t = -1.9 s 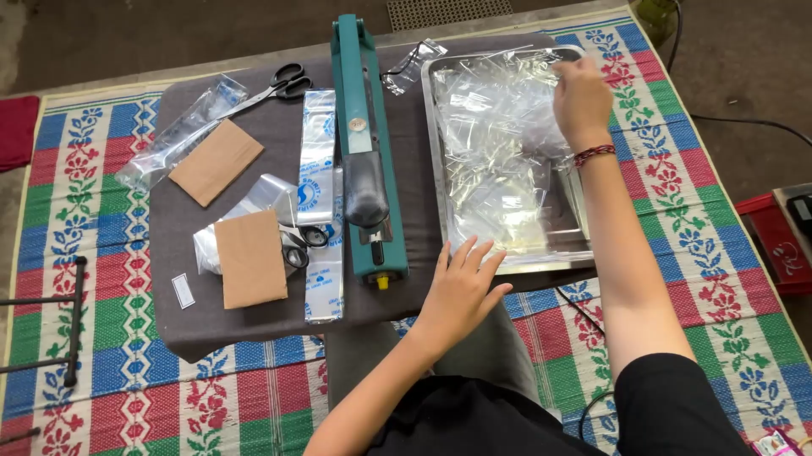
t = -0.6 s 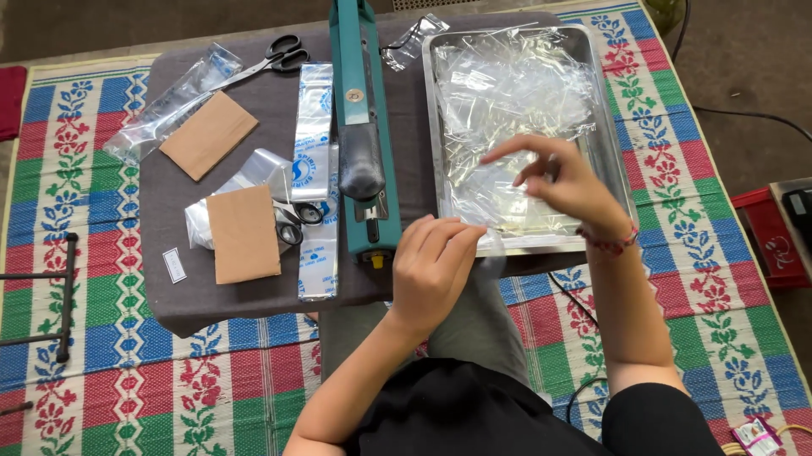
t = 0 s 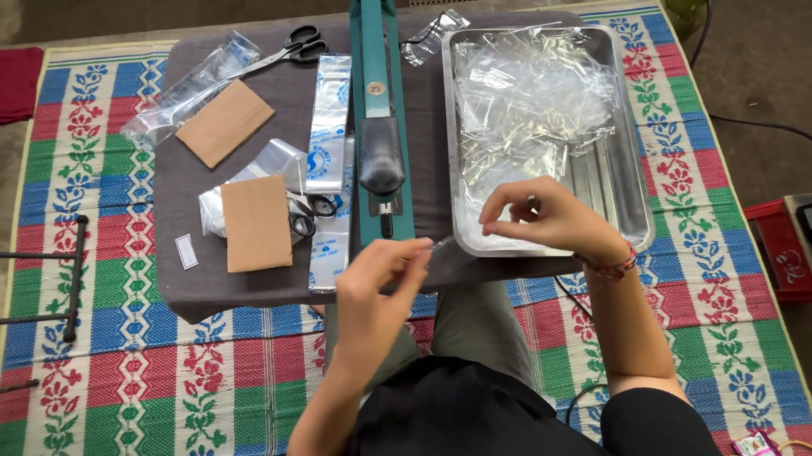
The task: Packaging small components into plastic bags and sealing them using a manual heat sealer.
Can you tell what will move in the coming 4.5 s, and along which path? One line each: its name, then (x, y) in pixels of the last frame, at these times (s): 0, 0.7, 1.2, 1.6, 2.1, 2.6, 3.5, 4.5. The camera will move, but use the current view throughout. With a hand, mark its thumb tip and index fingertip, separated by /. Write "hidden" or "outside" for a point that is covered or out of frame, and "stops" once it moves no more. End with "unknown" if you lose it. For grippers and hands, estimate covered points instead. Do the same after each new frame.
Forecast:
metal tweezers: (533, 204) (465, 152) (496, 114) (452, 121) (439, 105) stops
small clear plastic bag: (450, 246) (362, 195) (380, 162) (364, 148) (352, 126) (342, 123) stops
left hand: (424, 255)/(432, 244) (336, 209)/(340, 205) (331, 168)/(336, 168) (332, 147)/(337, 145) (311, 118)/(316, 114) (295, 114)/(299, 110) (292, 118)/(298, 113) (301, 113)/(301, 106)
right hand: (484, 227)/(481, 226) (438, 141)/(427, 170) (530, 71)/(484, 113) (444, 117)/(439, 121) (435, 98)/(425, 100) (438, 99)/(427, 101) (437, 98)/(425, 97) (437, 102)/(425, 93)

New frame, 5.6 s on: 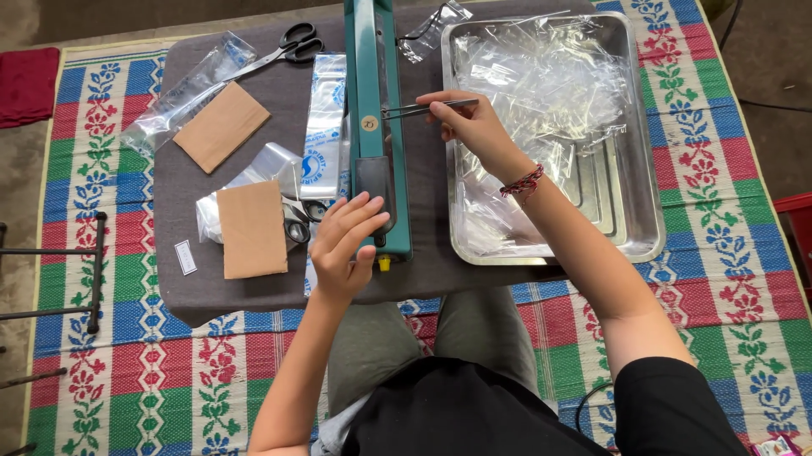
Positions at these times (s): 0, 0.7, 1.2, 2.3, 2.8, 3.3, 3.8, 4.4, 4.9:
left hand: (374, 258)/(389, 216) (356, 249)/(384, 220) (351, 247)/(384, 221) (309, 244)/(304, 197) (338, 164)/(338, 157) (327, 160)/(333, 131) stops
right hand: (431, 103)/(420, 96) (443, 95)/(430, 97) (441, 96)/(429, 98) (444, 94)/(433, 95) (431, 110)/(421, 99) (427, 114)/(415, 103) (425, 124)/(414, 111) (426, 124)/(415, 113) (422, 129)/(410, 116)

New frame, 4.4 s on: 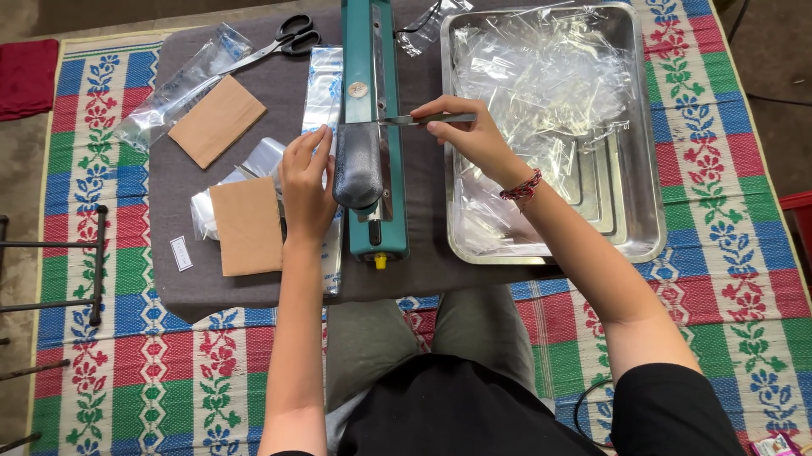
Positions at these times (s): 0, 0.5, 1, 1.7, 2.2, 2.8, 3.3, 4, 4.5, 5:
metal tweezers: (430, 119) (429, 122) (427, 118) (427, 114) (425, 109) (474, 90) (498, 100) (517, 119) (563, 45) (562, 43)
small clear plastic bag: (336, 124) (336, 125) (336, 124) (335, 123) (335, 123) (286, 121) (395, 237) (500, 158) hidden hidden
left hand: (327, 158)/(332, 130) (328, 159)/(332, 131) (328, 158)/(333, 131) (326, 156)/(330, 130) (326, 156)/(329, 130) (286, 144)/(278, 125) (404, 268)/(395, 266) (500, 189)/(497, 158) (507, 241)/(492, 242) (494, 203)/(505, 188)
right hand: (426, 123)/(415, 111) (422, 129)/(410, 115) (420, 123)/(408, 110) (422, 117)/(411, 102) (422, 115)/(411, 97) (463, 77)/(441, 98) (489, 102)/(480, 124) (495, 157)/(497, 151) (540, 64)/(578, 22) (541, 47)/(556, 23)

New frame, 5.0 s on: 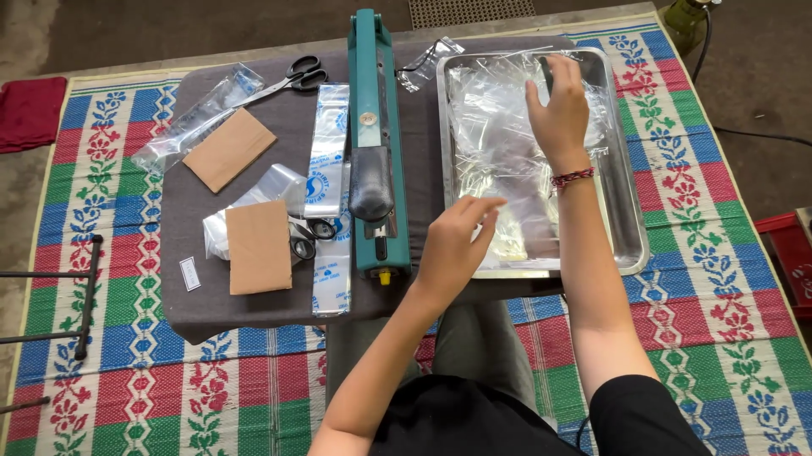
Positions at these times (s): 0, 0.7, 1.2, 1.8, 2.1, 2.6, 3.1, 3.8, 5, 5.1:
metal tweezers: (548, 76) (519, 132) (518, 156) (463, 172) (445, 168) (465, 161) (466, 126) (437, 141) stops
small clear plastic bag: hidden (486, 193) (481, 216) (422, 232) (398, 228) (373, 203) (349, 164) (345, 145) stops
left hand: (495, 215)/(504, 201) (494, 215)/(483, 185) (486, 245)/(465, 213) (404, 266)/(386, 243) (369, 251)/(362, 245) (342, 218)/(342, 213) (319, 158)/(320, 158) (305, 130)/(304, 127) (299, 142)/(294, 133) (291, 140)/(278, 126)
right hand: (530, 80)/(542, 59) (494, 171)/(478, 153) (505, 205)/(486, 187) (450, 212)/(438, 196) (424, 204)/(416, 190) (437, 130)/(423, 158) (463, 111)/(451, 129) (423, 145)/(417, 131) (419, 147)/(411, 135) (420, 147)/(411, 135)

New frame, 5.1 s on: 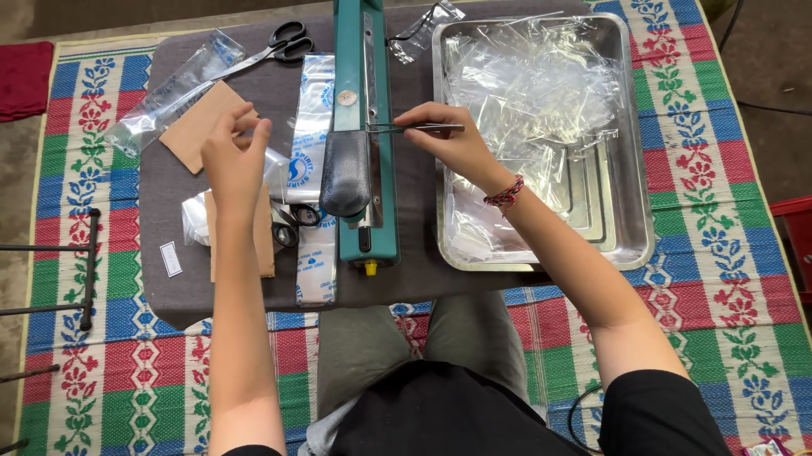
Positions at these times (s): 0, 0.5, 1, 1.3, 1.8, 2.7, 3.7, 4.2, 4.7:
metal tweezers: (416, 128) (418, 129) (424, 123) (428, 118) (429, 116) (431, 114) (420, 135) stops
left hand: (265, 122)/(251, 107) (350, 258)/(346, 193) (348, 265)/(357, 220) (338, 277)/(357, 222) (323, 267)/(354, 229) (257, 218)/(271, 201) (332, 180)/(332, 164) (332, 178)/(322, 154) (333, 179)/(320, 153)
right hand: (404, 132)/(395, 119) (404, 133)/(397, 121) (409, 127)/(402, 116) (419, 121)/(412, 109) (420, 118)/(413, 112) (416, 121)/(417, 111) (404, 139)/(399, 129) (404, 140)/(399, 133) (398, 146)/(393, 140)

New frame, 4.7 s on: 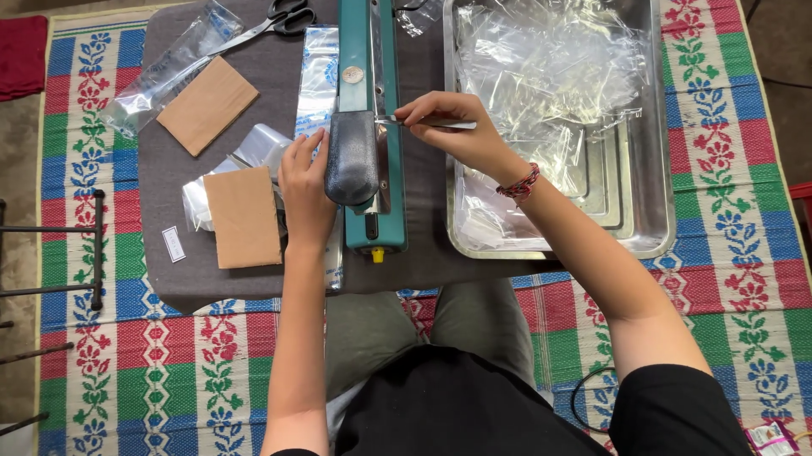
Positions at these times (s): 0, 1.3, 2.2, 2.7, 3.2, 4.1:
metal tweezers: (429, 122) (425, 105) (430, 108) (431, 115) (429, 116) (453, 84)
small clear plastic bag: (329, 120) (329, 119) (328, 119) (327, 119) (327, 119) (307, 136)
left hand: (338, 162)/(325, 135) (324, 167)/(326, 133) (334, 162)/(331, 136) (334, 161)/(332, 138) (333, 162)/(331, 137) (301, 159)/(301, 134)
right hand: (407, 128)/(403, 121) (412, 107)/(400, 100) (413, 108)/(402, 107) (414, 115)/(404, 118) (411, 115)/(398, 114) (464, 62)/(433, 74)

